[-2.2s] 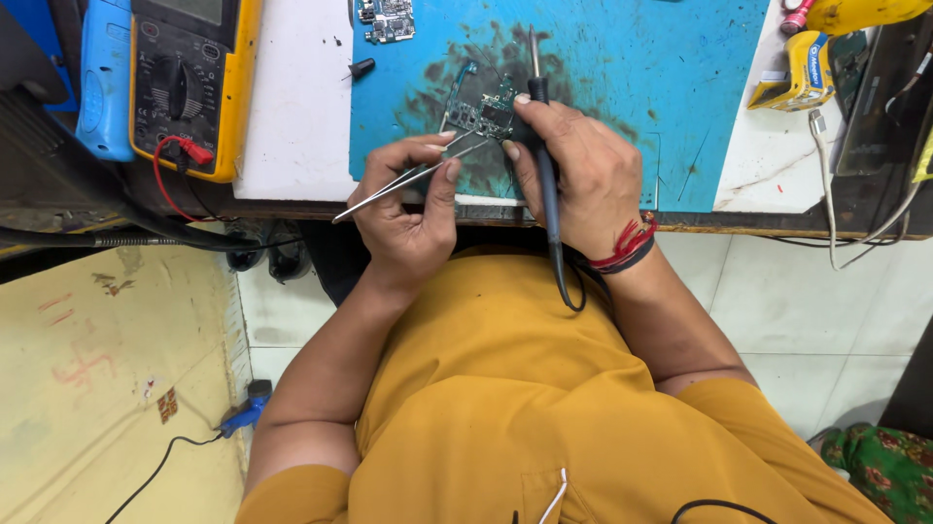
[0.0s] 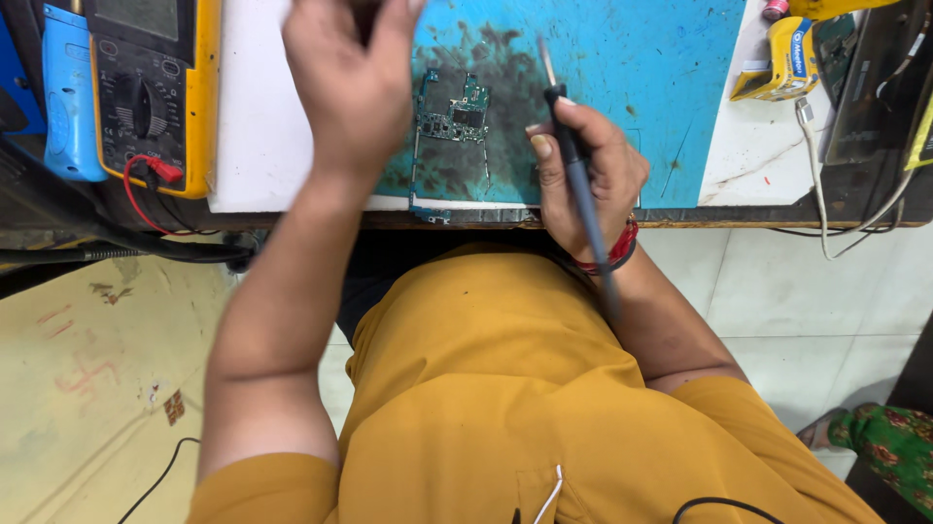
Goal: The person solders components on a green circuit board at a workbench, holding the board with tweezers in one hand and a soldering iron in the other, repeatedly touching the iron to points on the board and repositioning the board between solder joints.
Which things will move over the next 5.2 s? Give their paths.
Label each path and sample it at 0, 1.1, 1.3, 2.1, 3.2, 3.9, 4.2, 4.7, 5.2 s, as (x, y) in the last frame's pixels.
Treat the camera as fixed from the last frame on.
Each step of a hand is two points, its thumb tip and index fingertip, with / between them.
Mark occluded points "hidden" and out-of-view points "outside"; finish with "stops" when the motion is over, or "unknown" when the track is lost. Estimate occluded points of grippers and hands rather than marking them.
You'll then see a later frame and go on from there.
soldering iron with blue-grey handle: (576, 172) (571, 187) (572, 187) (597, 172) (588, 178) stops
left hand: outside (456, 97)/(442, 95) stops
right hand: (535, 133)/(561, 101) (517, 151)/(535, 137) (520, 152)/(535, 137) (544, 134)/(555, 131) (533, 135)/(544, 131) (535, 125)/(543, 123) (531, 134)/(539, 132) stops

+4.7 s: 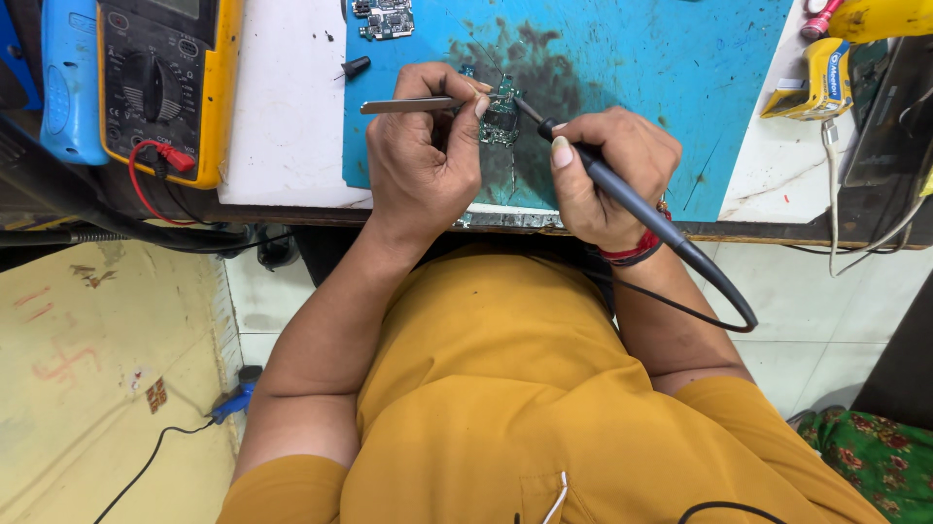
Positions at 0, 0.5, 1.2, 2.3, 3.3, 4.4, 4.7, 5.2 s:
soldering iron with blue-grey handle: (612, 183) (608, 183) (611, 183) (545, 159) (617, 194) (603, 208) stops
metal tweezers: (426, 103) (425, 104) (426, 105) (384, 151) (457, 155) stops
green circuit board: (494, 124) (494, 124) (494, 124) (487, 100) stops
left hand: (481, 95)/(466, 93) (480, 95)/(465, 94) (481, 95)/(466, 93) (442, 126)/(402, 118) (496, 132)/(483, 132) (502, 135)/(487, 136) stops
right hand: (558, 137)/(565, 135) (559, 136)/(566, 135) (558, 133)/(566, 131) (506, 134)/(526, 78) (584, 154)/(608, 129) (563, 163)/(575, 163) stops

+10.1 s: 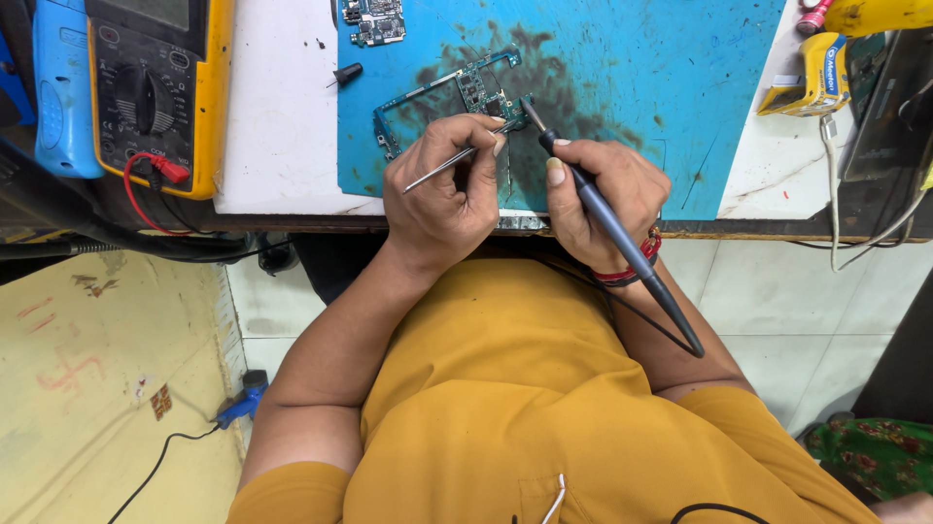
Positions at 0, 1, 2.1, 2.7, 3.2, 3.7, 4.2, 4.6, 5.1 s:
soldering iron with blue-grey handle: (592, 199) (586, 204) (595, 192) (549, 156) (627, 175) (601, 200) stops
metal tweezers: (456, 159) (445, 153) (430, 142) (425, 113) (421, 76) (431, 106) stops
green circuit board: (481, 99) (480, 98) (481, 100) (498, 81) (499, 94) stops
left hand: (498, 137)/(482, 139) (488, 131)/(467, 136) (477, 124)/(453, 126) (474, 102)/(452, 94) (475, 80)/(454, 74) (483, 103)/(462, 95) stops
right hand: (554, 160)/(566, 148) (546, 162)/(557, 153) (556, 143)/(561, 111) (517, 120)/(540, 76) (573, 137)/(582, 115) (558, 162)/(566, 154) stops

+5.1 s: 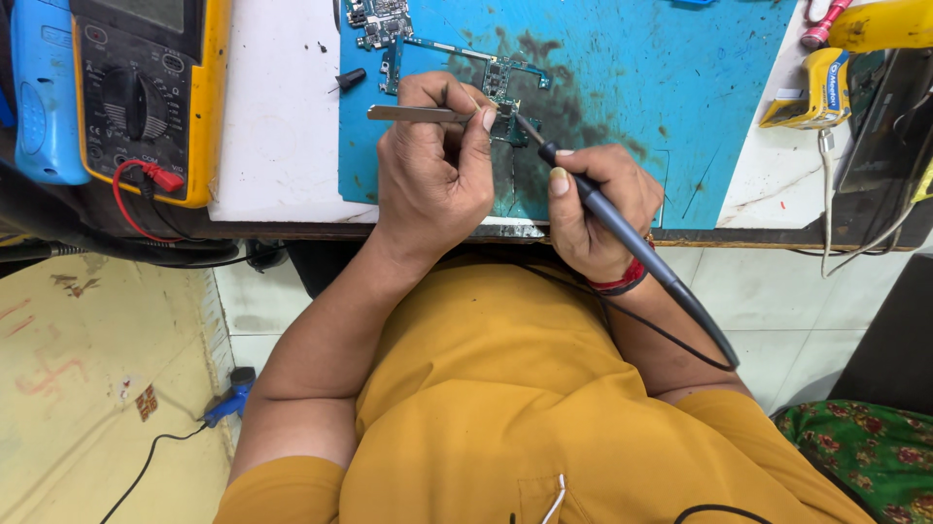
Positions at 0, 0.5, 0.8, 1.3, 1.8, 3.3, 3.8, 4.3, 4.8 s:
soldering iron with blue-grey handle: (602, 208) (600, 207) (599, 206) (599, 204) (599, 208) (603, 215) (602, 219) (549, 171) (539, 197)
right hand: (560, 167)/(569, 159) (559, 165)/(566, 159) (558, 164)/(566, 158) (558, 163)/(565, 157) (559, 165)/(565, 159) (559, 170)/(566, 167) (557, 171)/(566, 171) (529, 147)/(535, 95) (518, 168)/(519, 145)

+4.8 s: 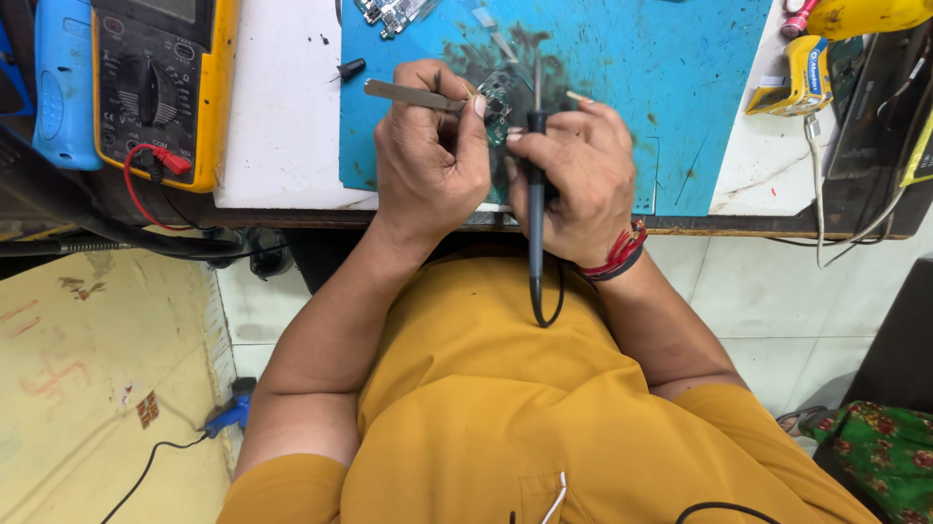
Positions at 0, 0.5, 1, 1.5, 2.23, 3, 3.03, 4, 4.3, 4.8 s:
soldering iron with blue-grey handle: (535, 189) (563, 180) (605, 210) (592, 207) stops
right hand: (515, 162)/(514, 138) (528, 144)/(555, 109) (552, 165)/(558, 158) (535, 158)/(547, 151) (535, 160)/(545, 152) (547, 163)/(557, 160) stops

